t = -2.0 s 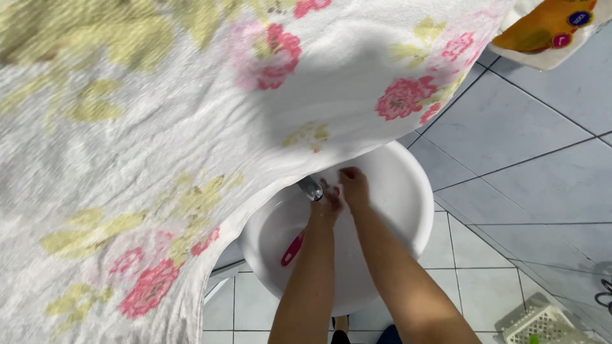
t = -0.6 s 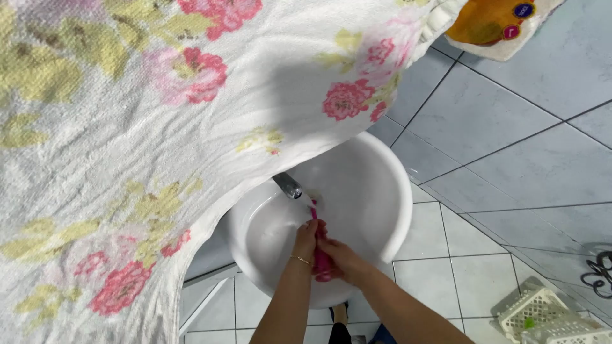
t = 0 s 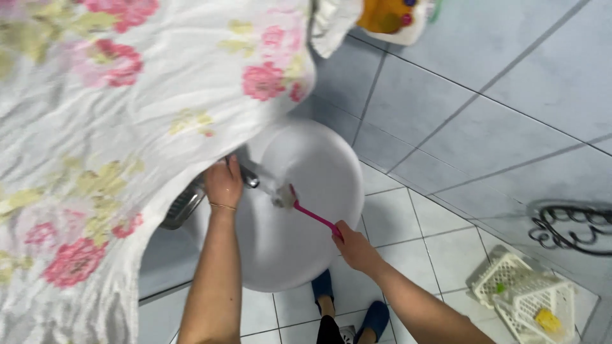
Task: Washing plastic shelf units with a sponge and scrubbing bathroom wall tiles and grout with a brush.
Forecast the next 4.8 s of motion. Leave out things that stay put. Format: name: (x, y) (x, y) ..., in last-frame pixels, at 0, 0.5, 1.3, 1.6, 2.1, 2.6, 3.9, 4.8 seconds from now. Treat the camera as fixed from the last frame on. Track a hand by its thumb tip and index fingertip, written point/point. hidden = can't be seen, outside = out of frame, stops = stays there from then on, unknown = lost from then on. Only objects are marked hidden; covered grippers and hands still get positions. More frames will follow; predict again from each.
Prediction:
pink scrub brush with white bristles: (308, 212) (373, 238) outside outside outside outside outside outside
left hand: (232, 156)/(226, 167) (311, 202)/(293, 182) outside/(440, 340) outside outside outside outside outside
right hand: (333, 237)/(333, 237) (399, 267)/(400, 262) outside outside outside outside outside outside

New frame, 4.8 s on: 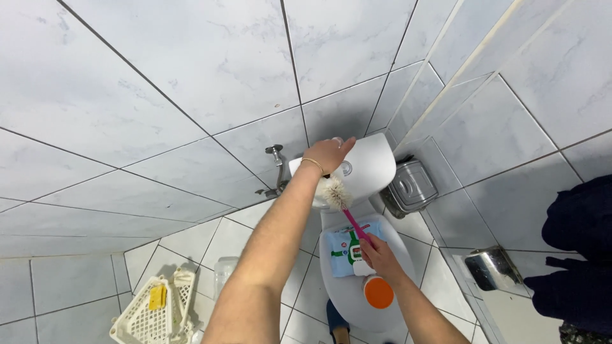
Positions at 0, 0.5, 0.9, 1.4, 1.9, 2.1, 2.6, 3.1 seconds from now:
pink scrub brush with white bristles: (350, 218) (348, 217) (347, 216) (346, 214) (354, 229) (343, 242) outside outside
left hand: (356, 141)/(342, 148) (353, 139)/(340, 147) (350, 142)/(336, 148) (347, 135)/(334, 145) (258, 234)/(269, 238) (253, 314)/(266, 315) outside outside
right hand: (359, 237)/(359, 251) (357, 235)/(358, 250) (357, 234)/(356, 248) (358, 234)/(352, 236) (367, 245)/(361, 251) (360, 257)/(349, 254) outside outside

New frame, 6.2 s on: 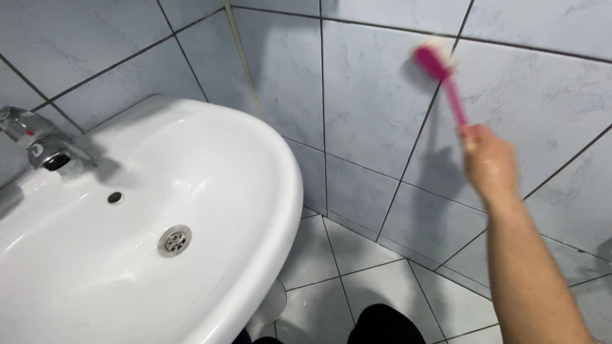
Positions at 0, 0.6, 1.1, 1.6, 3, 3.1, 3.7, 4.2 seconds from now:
pink scrub brush with white bristles: (452, 96) (459, 68) (341, 39) (417, 140) (414, 215) (367, 187) (385, 196) (386, 207)
right hand: (466, 131)/(464, 141) (480, 95)/(481, 107) (354, 54)/(367, 75) (423, 167)/(424, 182) (422, 241)/(421, 238) (376, 212)/(376, 207) (399, 230)/(397, 225) (390, 243)/(385, 230)

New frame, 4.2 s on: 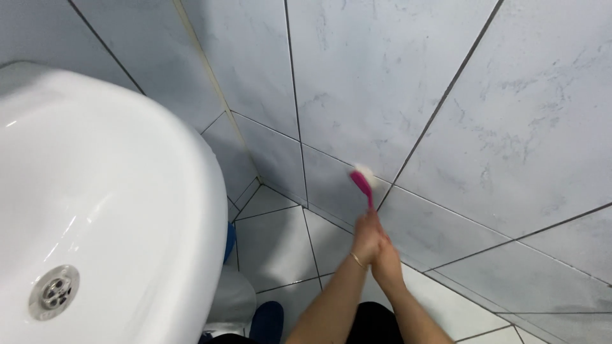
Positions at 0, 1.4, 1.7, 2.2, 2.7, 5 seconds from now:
pink scrub brush with white bristles: (370, 201) (301, 123) (312, 173) (305, 142) (302, 49) outside
left hand: (372, 208)/(376, 225) (304, 130)/(317, 149) (316, 173)/(323, 186) (310, 145)/(317, 152) (312, 58)/(317, 77) (230, 10)/(243, 47)
right hand: (371, 244)/(367, 228) (307, 168)/(307, 164) (316, 195)/(318, 196) (314, 172)/(314, 175) (306, 110)/(310, 111) unknown

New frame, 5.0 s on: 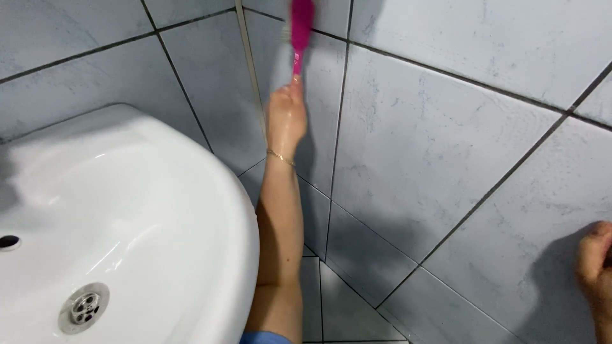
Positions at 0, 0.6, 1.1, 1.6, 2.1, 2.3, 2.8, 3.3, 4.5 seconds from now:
pink scrub brush with white bristles: (297, 59) (297, 72) (477, 167) (516, 167) (469, 146) outside outside outside outside
left hand: (294, 77)/(298, 107) (292, 94)/(300, 107) (460, 186)/(442, 195) (515, 190)/(489, 203) (478, 158)/(430, 185) outside outside outside outside

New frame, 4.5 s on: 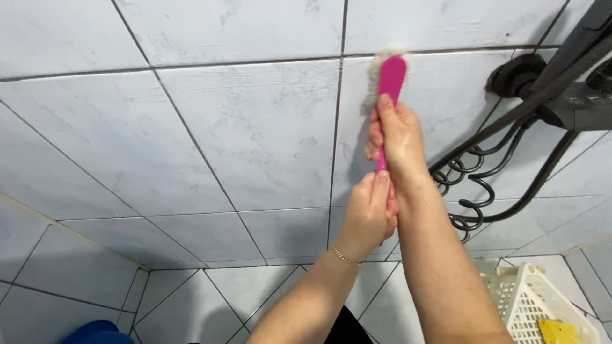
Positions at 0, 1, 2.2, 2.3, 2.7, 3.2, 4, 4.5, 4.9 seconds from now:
pink scrub brush with white bristles: (385, 134) (383, 116) (339, 237) (337, 223) (343, 183) (385, 235) (377, 229) (401, 221) (296, 238)
left hand: (395, 174)/(402, 198) (382, 153)/(394, 172) (339, 245)/(347, 276) (336, 234)/(345, 270) (342, 211)/(350, 243) (375, 255)/(370, 269) (366, 253)/(364, 261) (388, 233)/(380, 247) (293, 273)/(297, 263)
right hand: (397, 93)/(382, 113) (390, 71)/(377, 96) (333, 204)/(334, 224) (331, 191)/(333, 212) (336, 159)/(335, 186) (394, 218)/(380, 227) (377, 220)/(371, 222) (407, 208)/(396, 212) (295, 220)/(294, 219)

